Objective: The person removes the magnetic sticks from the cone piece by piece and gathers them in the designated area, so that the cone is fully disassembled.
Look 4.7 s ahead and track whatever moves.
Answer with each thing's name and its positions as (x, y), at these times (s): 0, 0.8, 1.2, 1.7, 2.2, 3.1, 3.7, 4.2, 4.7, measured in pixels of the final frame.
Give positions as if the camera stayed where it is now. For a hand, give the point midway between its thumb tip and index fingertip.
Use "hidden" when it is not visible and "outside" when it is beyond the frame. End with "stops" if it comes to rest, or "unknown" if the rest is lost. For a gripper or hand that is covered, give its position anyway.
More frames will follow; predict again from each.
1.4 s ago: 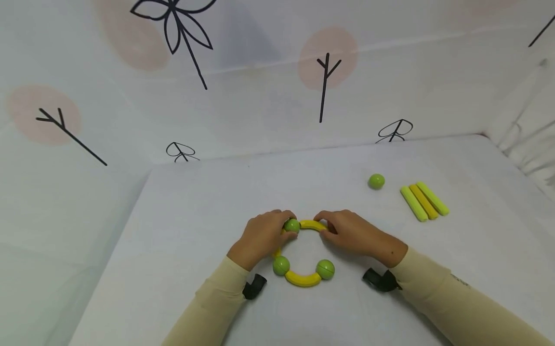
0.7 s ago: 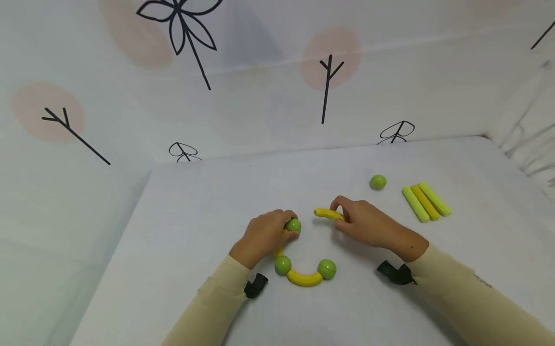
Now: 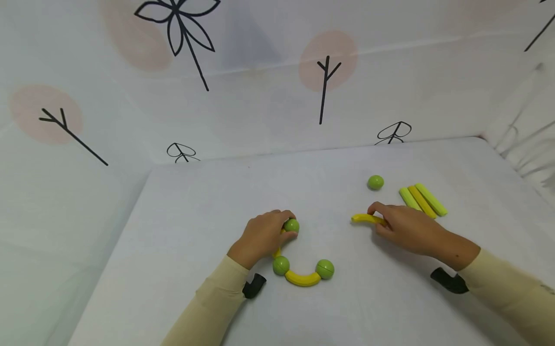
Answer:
curved yellow magnetic stick: (368, 219) (368, 231) stops
green magnetic ball: (292, 226) (292, 226) (292, 227) (291, 227) (304, 223) (315, 231) (319, 226) (349, 197) (355, 187)
curved yellow magnetic stick: (277, 252) (277, 252) (277, 252) (279, 239) (287, 231) (295, 235) stops
curved yellow magnetic stick: (303, 281) (303, 281) (303, 281) (302, 280) (300, 276) (297, 282) (287, 281) stops
green magnetic ball: (324, 269) (324, 269) (324, 269) (324, 270) (326, 272) (323, 285) (311, 287) stops
left hand: (304, 230) (303, 230) (301, 229) (286, 241) (299, 232) (306, 238) stops
right hand: (382, 222) (383, 234) (375, 230) (330, 224) (315, 228) (320, 236) (325, 229) (355, 200) (363, 189)

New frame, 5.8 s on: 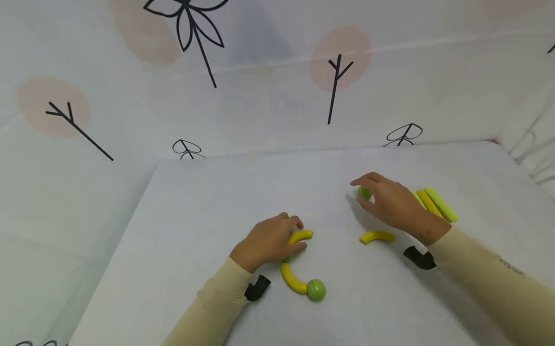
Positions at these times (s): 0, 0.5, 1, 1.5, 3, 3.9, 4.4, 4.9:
green magnetic ball: (364, 193) (390, 202) stops
curved yellow magnetic stick: (299, 235) (300, 237) (320, 241) (326, 245) (372, 222) (373, 227) stops
green magnetic ball: (287, 258) (288, 252) (298, 243) (303, 242) (302, 242) (302, 243) (308, 246) (316, 247)
curved yellow magnetic stick: (291, 281) (292, 282) (289, 272) (287, 267) (287, 266) (288, 265) (291, 260) (295, 257)
green magnetic ball: (316, 289) (316, 291) (301, 291) (294, 288) (293, 287) (295, 287) (292, 288) (289, 282)
left hand: (310, 238) (302, 252) (314, 249) (319, 249) (318, 248) (304, 246) (301, 262) (308, 258)
right hand: (364, 194) (335, 234) (326, 245) (331, 251) (378, 227) (358, 225) (319, 243) (321, 252)

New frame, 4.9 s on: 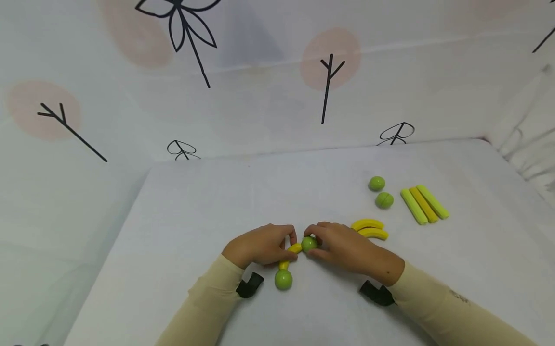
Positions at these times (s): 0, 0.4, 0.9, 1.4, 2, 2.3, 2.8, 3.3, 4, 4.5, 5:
green magnetic ball: (310, 245) (309, 244) (328, 211) (354, 200) (357, 196) stops
curved yellow magnetic stick: (290, 255) (289, 254) (289, 255) (290, 254) (288, 254) (289, 254) (290, 253) (297, 248) (313, 250) (321, 255) (321, 256)
green magnetic ball: (284, 280) (282, 278) (283, 279) (283, 280) (282, 279) (283, 279) (284, 277) (293, 273) (298, 262) stops
left hand: (302, 256) (302, 256) (302, 256) (302, 256) (301, 256) (302, 256) (303, 254) (308, 252) (315, 266) stops
right hand: (315, 249) (314, 246) (333, 216) (360, 205) (365, 199) (367, 199) (365, 197) (332, 232) (325, 254) (328, 261) (330, 263)

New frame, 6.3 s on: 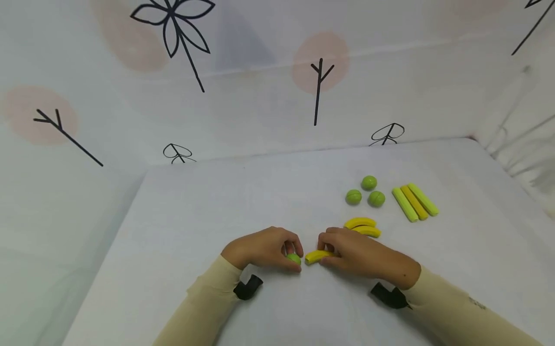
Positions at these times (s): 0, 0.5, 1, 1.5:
curved yellow magnetic stick: (320, 255) (365, 243) stops
green magnetic ball: (293, 259) (294, 259) (298, 250) (333, 205)
left hand: (308, 267) (308, 267) (314, 254) (349, 204)
right hand: (330, 260) (372, 247) (377, 249) (377, 248)

